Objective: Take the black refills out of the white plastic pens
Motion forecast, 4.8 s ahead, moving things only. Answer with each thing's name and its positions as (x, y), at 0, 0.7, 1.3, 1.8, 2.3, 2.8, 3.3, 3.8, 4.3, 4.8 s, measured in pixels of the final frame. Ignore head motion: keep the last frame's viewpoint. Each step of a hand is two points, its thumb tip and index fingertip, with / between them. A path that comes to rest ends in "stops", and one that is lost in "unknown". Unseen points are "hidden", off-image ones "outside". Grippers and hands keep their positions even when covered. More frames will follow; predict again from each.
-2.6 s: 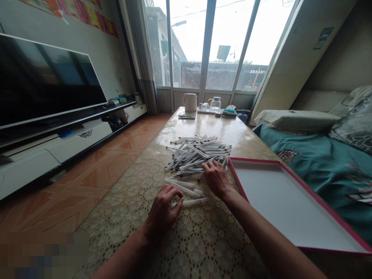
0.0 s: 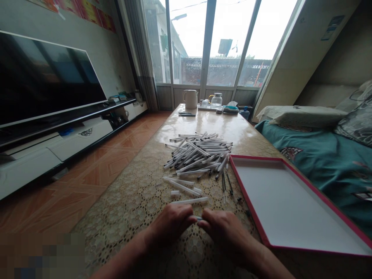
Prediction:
white plastic pen: (198, 219) (199, 216) (194, 193) (195, 208) (192, 197) stops
left hand: (197, 218)/(188, 226) (195, 210)/(184, 224) (183, 194)/(184, 181) (197, 206)/(197, 205) (188, 197)/(187, 193) (196, 196)/(194, 196) stops
right hand: (201, 222)/(209, 231) (203, 220)/(209, 227) (211, 205)/(209, 209) (206, 212)/(204, 215) (213, 205)/(215, 218) (212, 207)/(213, 215) (213, 205)/(214, 214) (212, 205)/(212, 206) (214, 204)/(214, 215) (213, 205)/(211, 207)

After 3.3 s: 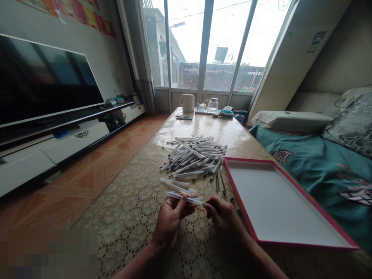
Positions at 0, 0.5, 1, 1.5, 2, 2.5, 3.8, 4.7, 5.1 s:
red-rimmed white tray: (280, 199) (280, 199) (280, 199) (280, 199) (280, 199) (280, 199) (282, 199) (306, 201) (298, 199)
white plastic pen: (187, 198) (187, 199) (188, 198) (188, 198) (187, 198) (187, 198) (177, 191) stops
left hand: (189, 197)/(189, 197) (190, 196)/(187, 197) (190, 196)/(188, 196) (190, 197)/(187, 197) (190, 196)/(187, 197) (190, 195)/(187, 196) (174, 188)/(165, 178) (174, 188)/(168, 180) (179, 192)/(177, 186)
right hand: (206, 204)/(207, 213) (206, 205)/(206, 206) (208, 204)/(208, 214) (206, 205)/(205, 207) (208, 204)/(207, 214) (206, 206)/(204, 208) (242, 199)/(243, 200) (267, 203)/(264, 204) (227, 191)/(224, 190)

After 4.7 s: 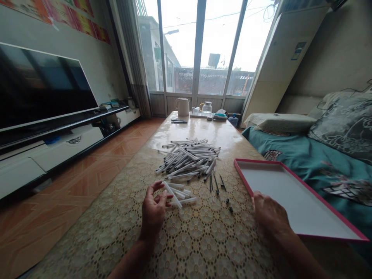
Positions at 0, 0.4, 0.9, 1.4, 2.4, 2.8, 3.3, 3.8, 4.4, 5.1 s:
bunch of black refills: (216, 184) (213, 183) (230, 186) (238, 182) stops
white plastic pen: hidden hidden hidden (192, 156) (201, 205) (194, 223) (207, 203) (192, 201) (188, 200) (186, 200)
left hand: (169, 189)/(163, 182) (174, 194)/(172, 188) (175, 194)/(173, 190) (176, 196)/(175, 192) (187, 207)/(187, 210) (194, 223)/(189, 229) (189, 203)/(185, 224) (195, 205)/(194, 196) (181, 197)/(180, 198) (184, 197)/(185, 197)
right hand: (256, 201)/(254, 201) (219, 190)/(217, 190) (231, 184)/(226, 184) (195, 159)/(195, 157) (212, 208)/(209, 208) (197, 224)/(205, 231) (206, 205)/(211, 213) (199, 206)/(199, 211) (206, 199)/(208, 214) (202, 203)/(202, 202)

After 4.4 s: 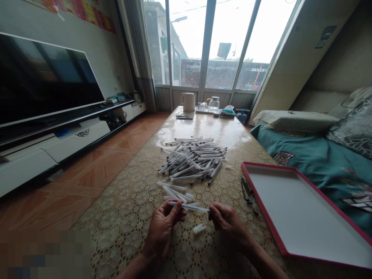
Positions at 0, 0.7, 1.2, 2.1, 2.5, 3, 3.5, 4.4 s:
black pen refill: hidden hidden hidden hidden hidden hidden (207, 209) (243, 182)
left hand: (183, 204)/(182, 203) (186, 204)/(187, 203) (186, 204)/(187, 203) (187, 203)/(188, 202) (187, 203)/(188, 202) (188, 204)/(187, 203) (187, 202)/(187, 201) (183, 202)/(174, 188)
right hand: (210, 207)/(212, 223) (206, 211)/(205, 209) (208, 208)/(207, 215) (207, 210)/(207, 213) (207, 210)/(205, 209) (208, 209)/(206, 215) (207, 212)/(207, 212) (255, 189)/(258, 183)

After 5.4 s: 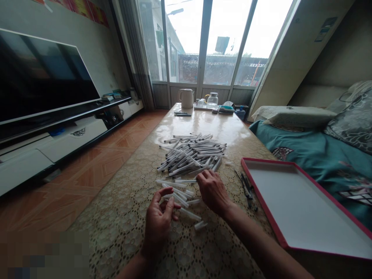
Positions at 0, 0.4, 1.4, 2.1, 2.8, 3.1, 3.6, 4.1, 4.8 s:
white plastic pen: (186, 181) (196, 208) (198, 218) (210, 197) (191, 200) stops
left hand: (176, 197)/(172, 189) (190, 211)/(192, 207) (195, 218)/(193, 230) (183, 199)/(180, 188) (185, 197)/(186, 196) stops
right hand: (202, 182)/(199, 184) (212, 215)/(209, 216) (205, 222)/(212, 233) (213, 203)/(211, 207) (212, 203)/(212, 217) (209, 208)/(209, 216) (210, 206)/(209, 211) (211, 206)/(212, 216) (212, 205)/(211, 215)

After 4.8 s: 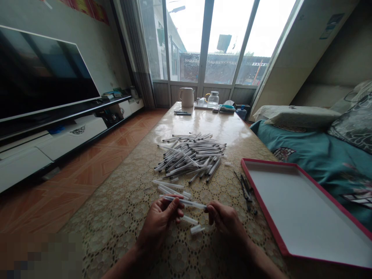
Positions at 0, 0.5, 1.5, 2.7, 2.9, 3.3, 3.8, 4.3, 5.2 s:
white plastic pen: (189, 219) (189, 219) (189, 219) (189, 219) (189, 219) (189, 219) (186, 221) (173, 217) (145, 213)
white plastic pen: (187, 202) (187, 203) (180, 197) (182, 205) (182, 202) (185, 205) hidden hidden hidden
black pen refill: hidden (207, 207) (238, 194) (249, 189) (243, 183) hidden hidden hidden hidden
bunch of empty white pen barrels: (171, 190) (171, 190) (171, 190) (171, 190) (171, 190) (175, 196) (175, 197) (173, 196) (158, 189)
white plastic pen: hidden hidden hidden hidden hidden hidden (196, 173) (208, 181) (219, 190)
left hand: (182, 199)/(183, 199) (182, 200)/(183, 199) (175, 195)/(176, 193) (179, 204)/(178, 202) (176, 204)/(176, 198) (175, 208)/(181, 198) (189, 209)/(188, 187) (174, 203)/(179, 187) (185, 204)/(193, 200)
right hand: (209, 208)/(208, 218) (208, 210)/(207, 213) (232, 193)/(234, 193) (254, 189)/(259, 192) (243, 189)/(246, 191) (207, 202)/(206, 205) (193, 186)/(190, 186) (220, 193)/(213, 189) (236, 197)/(235, 190)

